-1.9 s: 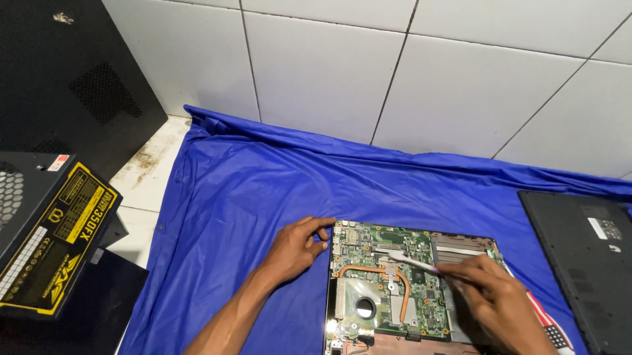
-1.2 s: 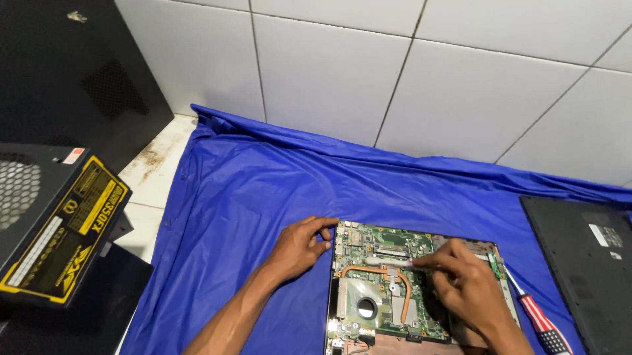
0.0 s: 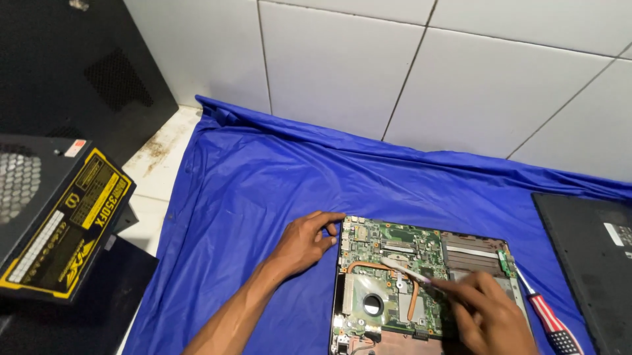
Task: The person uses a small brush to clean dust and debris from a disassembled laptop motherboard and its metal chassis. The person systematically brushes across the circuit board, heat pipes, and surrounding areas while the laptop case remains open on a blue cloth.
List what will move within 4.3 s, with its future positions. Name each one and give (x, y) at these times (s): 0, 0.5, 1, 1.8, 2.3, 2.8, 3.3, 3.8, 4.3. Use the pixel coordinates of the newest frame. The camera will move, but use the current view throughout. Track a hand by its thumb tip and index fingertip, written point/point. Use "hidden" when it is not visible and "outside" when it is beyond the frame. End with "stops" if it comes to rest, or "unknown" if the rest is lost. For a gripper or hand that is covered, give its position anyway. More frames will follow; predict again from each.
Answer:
white and purple toothbrush: (419, 278) (416, 324) (432, 340) outside (458, 353) (462, 353) (455, 333) outside (455, 317)
right hand: (453, 300)/(428, 279) (411, 303)/(410, 270) unknown

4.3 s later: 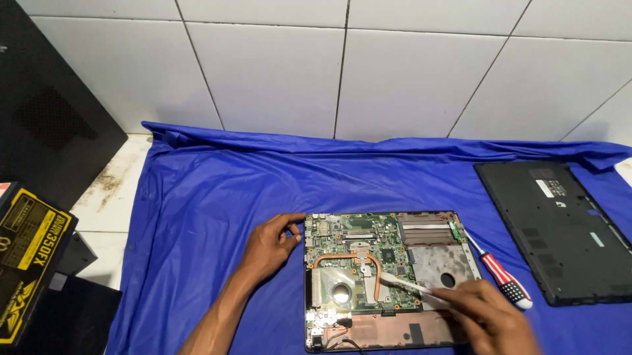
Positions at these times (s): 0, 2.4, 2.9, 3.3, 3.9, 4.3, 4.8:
white and purple toothbrush: (417, 288) hidden hidden hidden (399, 290) (407, 258) (400, 240)

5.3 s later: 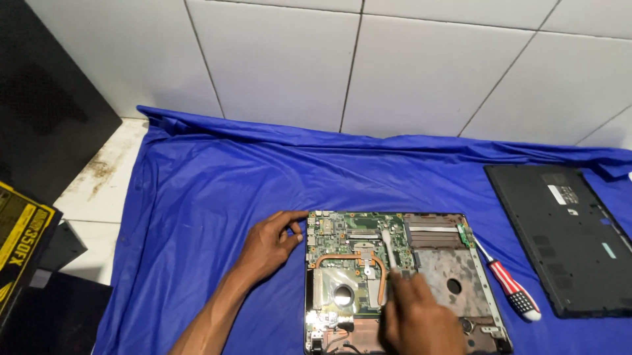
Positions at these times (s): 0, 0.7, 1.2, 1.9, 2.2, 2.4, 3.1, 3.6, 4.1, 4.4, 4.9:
white and purple toothbrush: (391, 258) (404, 248) (406, 259) (395, 225) (382, 215) (373, 224) (359, 231) (336, 245) (346, 226) (327, 249) (344, 223)
right hand: (390, 295)/(392, 270) (396, 296)/(404, 269) (394, 305)/(406, 280) (422, 239)/(408, 225) (401, 227)/(392, 218) (395, 229)/(386, 222) (379, 235)/(372, 232) (361, 242)/(349, 240) (369, 238)/(357, 228) (334, 288)/(334, 266) (370, 233)/(354, 224)

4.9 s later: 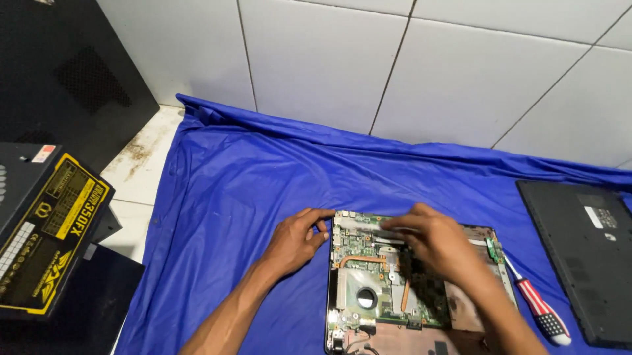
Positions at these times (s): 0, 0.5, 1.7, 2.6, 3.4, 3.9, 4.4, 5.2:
white and purple toothbrush: (373, 227) (358, 228) (369, 217) (384, 237) (443, 270) (445, 249) (469, 314) (459, 342)
right hand: (399, 239)/(383, 229) (393, 239)/(372, 228) (396, 227)/(380, 219) (392, 272)/(387, 251) (476, 279)/(461, 266) (471, 258)/(457, 247) (507, 326)/(483, 311) outside/(475, 337)

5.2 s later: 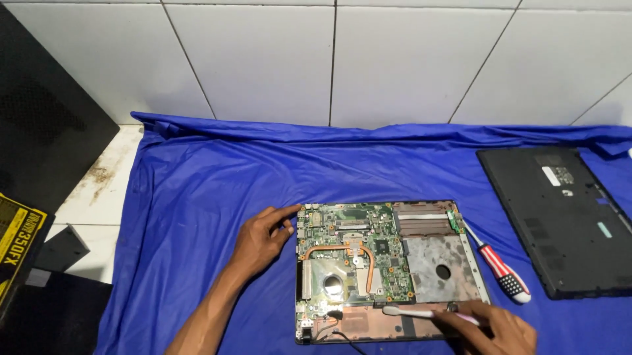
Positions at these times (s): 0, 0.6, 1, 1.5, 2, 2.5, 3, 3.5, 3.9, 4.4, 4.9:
white and purple toothbrush: (423, 314) (427, 305) (425, 313) (433, 305) (424, 310) (439, 301) (432, 291) (418, 280) (408, 272) (398, 229) (400, 269)
right hand: (453, 324)/(436, 306) (452, 314)/(436, 307) (467, 328)/(446, 310) (463, 323)/(450, 305) (460, 324)/(439, 310) (471, 321)/(457, 305) (455, 324)/(444, 303) unknown

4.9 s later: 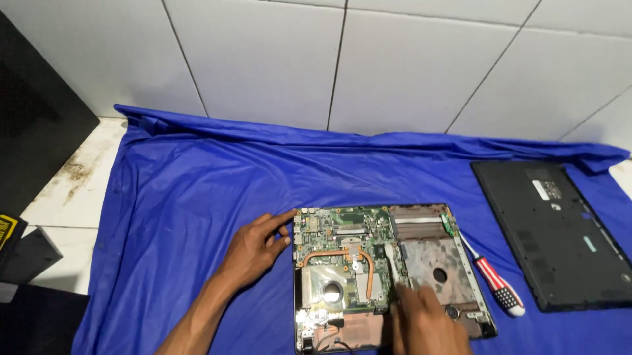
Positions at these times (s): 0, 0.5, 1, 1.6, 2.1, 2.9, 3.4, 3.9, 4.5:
white and purple toothbrush: (396, 274) (424, 290) (447, 304) (426, 306) (432, 292) (401, 286) (402, 255) (395, 230) (401, 235)

